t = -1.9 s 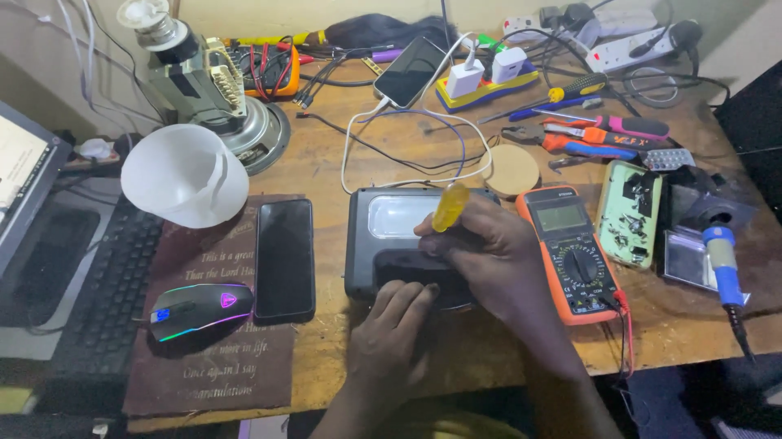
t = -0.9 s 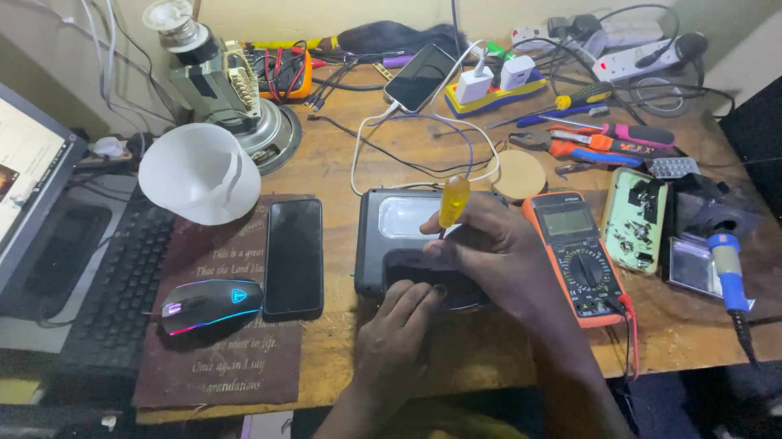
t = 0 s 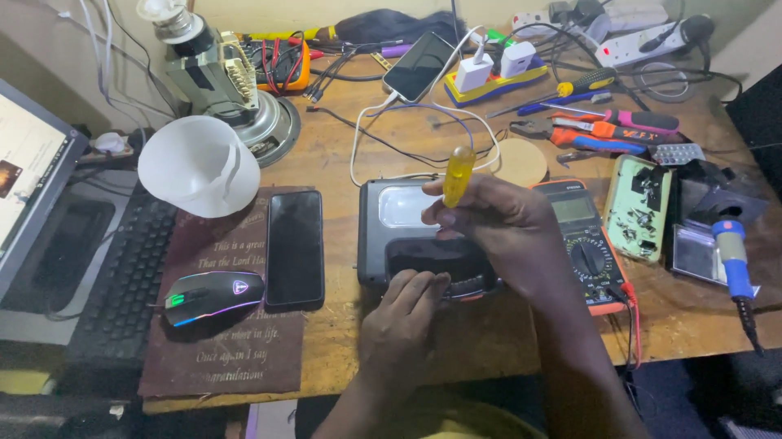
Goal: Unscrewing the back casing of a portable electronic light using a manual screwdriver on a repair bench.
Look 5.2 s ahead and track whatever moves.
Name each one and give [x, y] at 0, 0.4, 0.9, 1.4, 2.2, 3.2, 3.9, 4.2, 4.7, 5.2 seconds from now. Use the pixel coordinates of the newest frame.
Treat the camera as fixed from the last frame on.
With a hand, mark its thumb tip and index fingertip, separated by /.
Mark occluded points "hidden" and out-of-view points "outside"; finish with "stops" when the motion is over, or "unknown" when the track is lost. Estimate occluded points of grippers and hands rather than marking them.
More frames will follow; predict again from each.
yellow-handled screwdriver: [452, 199] [467, 175] [533, 131] [484, 93] [355, 122] [353, 140] [354, 143] [357, 141] [386, 95] [368, 121]
black portable light with handle: [434, 235] [434, 235] [434, 235] [434, 235] [417, 212] [421, 214] [428, 219] [422, 218] [411, 218] [423, 223]
left hand: [439, 304]/[440, 273] [388, 270]/[395, 252] [444, 233]/[440, 199] [368, 176]/[371, 179] [358, 168]/[372, 179] [358, 161]/[369, 177] [355, 161]/[374, 175] [356, 158]/[373, 177] [358, 156]/[371, 163] [361, 173]/[370, 172]
right hand: [436, 221]/[428, 199] [447, 193]/[443, 178] [509, 150]/[500, 124] [470, 101]/[463, 77] [352, 141]/[348, 127] [337, 163]/[336, 148] [341, 165]/[341, 155] [348, 160]/[337, 142] [367, 118]/[360, 102] [349, 139]/[345, 130]

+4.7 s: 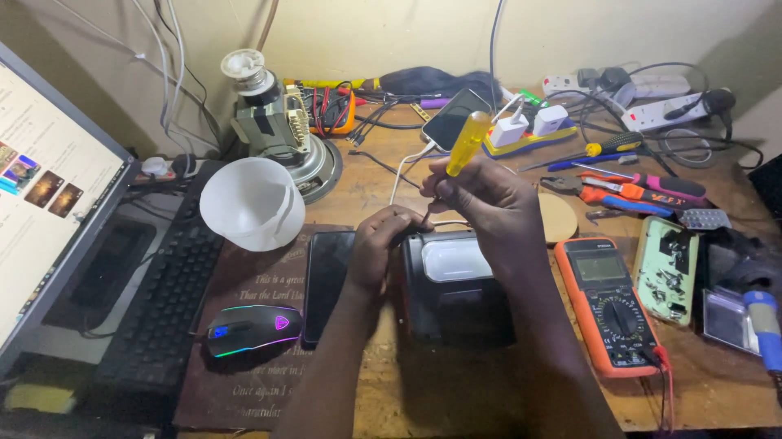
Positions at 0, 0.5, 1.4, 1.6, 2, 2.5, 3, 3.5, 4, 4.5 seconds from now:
yellow-handled screwdriver: [455, 167] [435, 187] [415, 203] [415, 194] [438, 178] [478, 163] [533, 169] [484, 200] [486, 194] [482, 201]
left hand: [411, 210]/[422, 217] [409, 223]/[416, 222] [413, 217]/[423, 223] [414, 219]/[424, 226] [409, 220]/[420, 214] [411, 223]/[414, 218] [396, 231]/[396, 229] [436, 227]/[443, 229] [445, 236]/[444, 230] [443, 236]/[443, 230]
right hand: [436, 186]/[429, 171] [417, 203]/[413, 193] [405, 229]/[401, 219] [406, 220]/[403, 205] [421, 203]/[417, 191] [457, 186]/[453, 174] [508, 187]/[508, 172] [469, 211]/[476, 212] [461, 215]/[472, 216] [462, 219]/[469, 214]

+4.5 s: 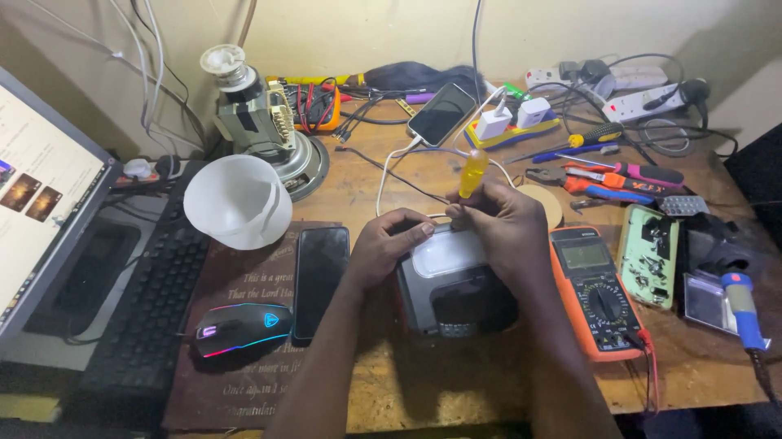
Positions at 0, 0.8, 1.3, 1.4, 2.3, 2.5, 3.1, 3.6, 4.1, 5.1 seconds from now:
yellow-handled screwdriver: [467, 190] [484, 204] [492, 196] [497, 192] [508, 177] [499, 182] [486, 202] [480, 204] [485, 193] [567, 176]
right hand: [448, 209]/[454, 204] [469, 236]/[459, 227] [461, 221]/[462, 205] [467, 217]/[468, 203] [478, 195]/[475, 185] [471, 200]/[470, 190] [460, 222]/[457, 213] [456, 223]/[456, 212] [468, 213]/[463, 206] [543, 195]/[543, 175]

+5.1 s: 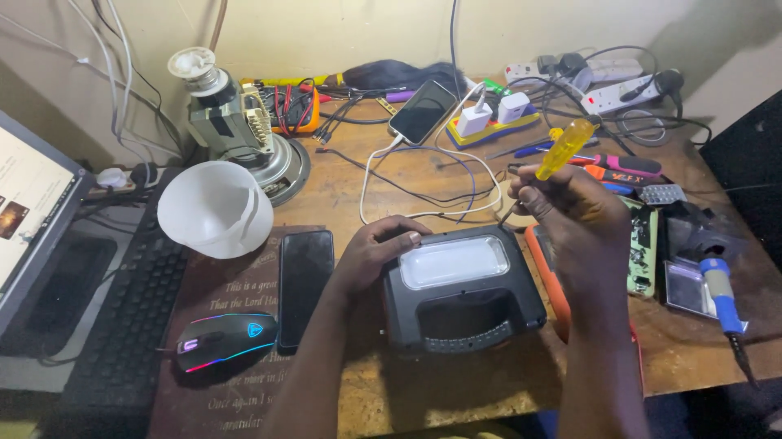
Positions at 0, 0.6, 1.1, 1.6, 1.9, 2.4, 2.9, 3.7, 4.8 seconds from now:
yellow-handled screwdriver: [545, 172] [529, 194] [551, 193] [492, 259] [484, 267] [511, 251] [517, 294] [526, 337] [503, 327]
right hand: [523, 192]/[521, 171] [500, 213]/[516, 206] [520, 218]/[519, 207] [473, 278]/[474, 259] [468, 289]/[468, 272] [487, 275]/[481, 262] [499, 320]/[489, 304] [500, 352]/[494, 339] [476, 354]/[480, 334]

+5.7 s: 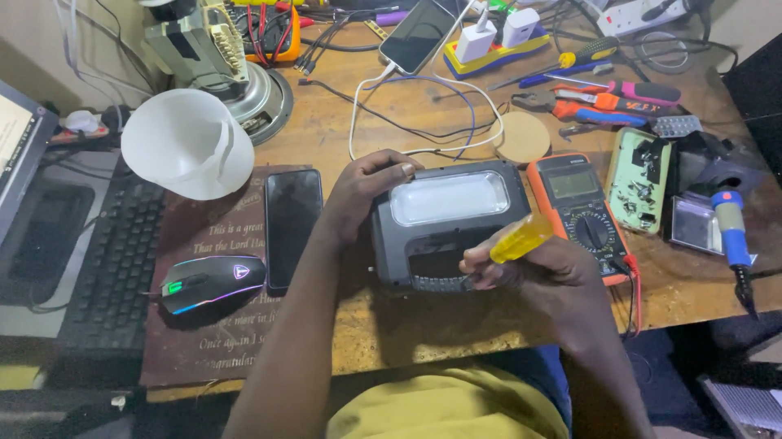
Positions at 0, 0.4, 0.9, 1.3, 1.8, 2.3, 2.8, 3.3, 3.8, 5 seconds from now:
yellow-handled screwdriver: [505, 250] [515, 232] [613, 201] [599, 193] [587, 196] [666, 202] [649, 190] [573, 213] [568, 210] [548, 184]
black portable light with handle: [452, 224] [453, 224] [456, 221] [454, 226] [459, 220] [456, 223] [446, 209] [445, 207] [445, 208] [433, 190]
left hand: [408, 171]/[422, 171] [407, 170]/[422, 171] [452, 248]/[455, 258] [474, 297]/[462, 292] [480, 280]/[470, 288] [488, 281]/[478, 280] [476, 271]/[469, 264] [467, 274]/[462, 268] [487, 269]/[470, 265] [493, 243]/[473, 244]
right hand: [481, 276]/[476, 262] [499, 252]/[483, 238] [587, 219]/[569, 203] [580, 206]/[563, 196] [569, 203]/[553, 200] [635, 210]/[622, 199] [621, 199]/[608, 187] [552, 219]/[561, 207] [541, 231]/[533, 214] [507, 212]/[516, 194]

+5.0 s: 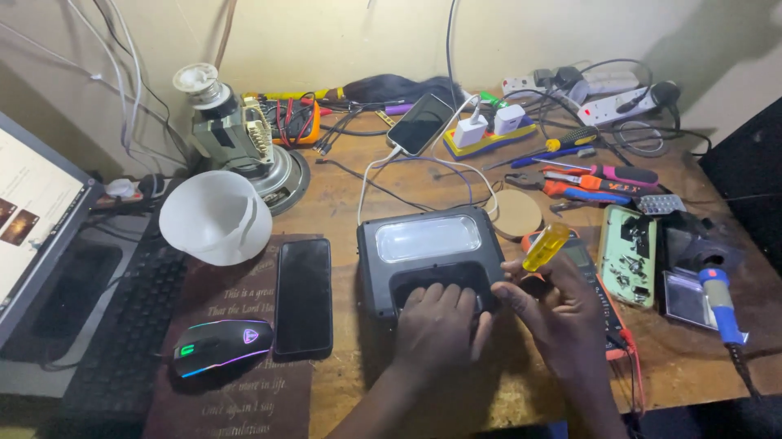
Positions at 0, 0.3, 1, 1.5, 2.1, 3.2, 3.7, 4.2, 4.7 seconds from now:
yellow-handled screwdriver: [533, 262] [534, 264] [538, 267] [534, 270] [553, 263] [371, 283] [368, 283] [363, 277] [372, 276]
left hand: [488, 314]/[469, 314] [489, 317]/[470, 317] [488, 309]/[473, 301] [376, 218]/[375, 204] [367, 200]/[393, 215] [354, 202]/[383, 216] [355, 204]/[383, 219] stops
right hand: [498, 286]/[505, 269] [520, 284]/[510, 271] [522, 284]/[517, 270] [518, 285]/[511, 272] [531, 278]/[524, 268] [351, 301]/[359, 287] [366, 303]/[364, 273] [361, 285]/[354, 262] [364, 275]/[358, 263]

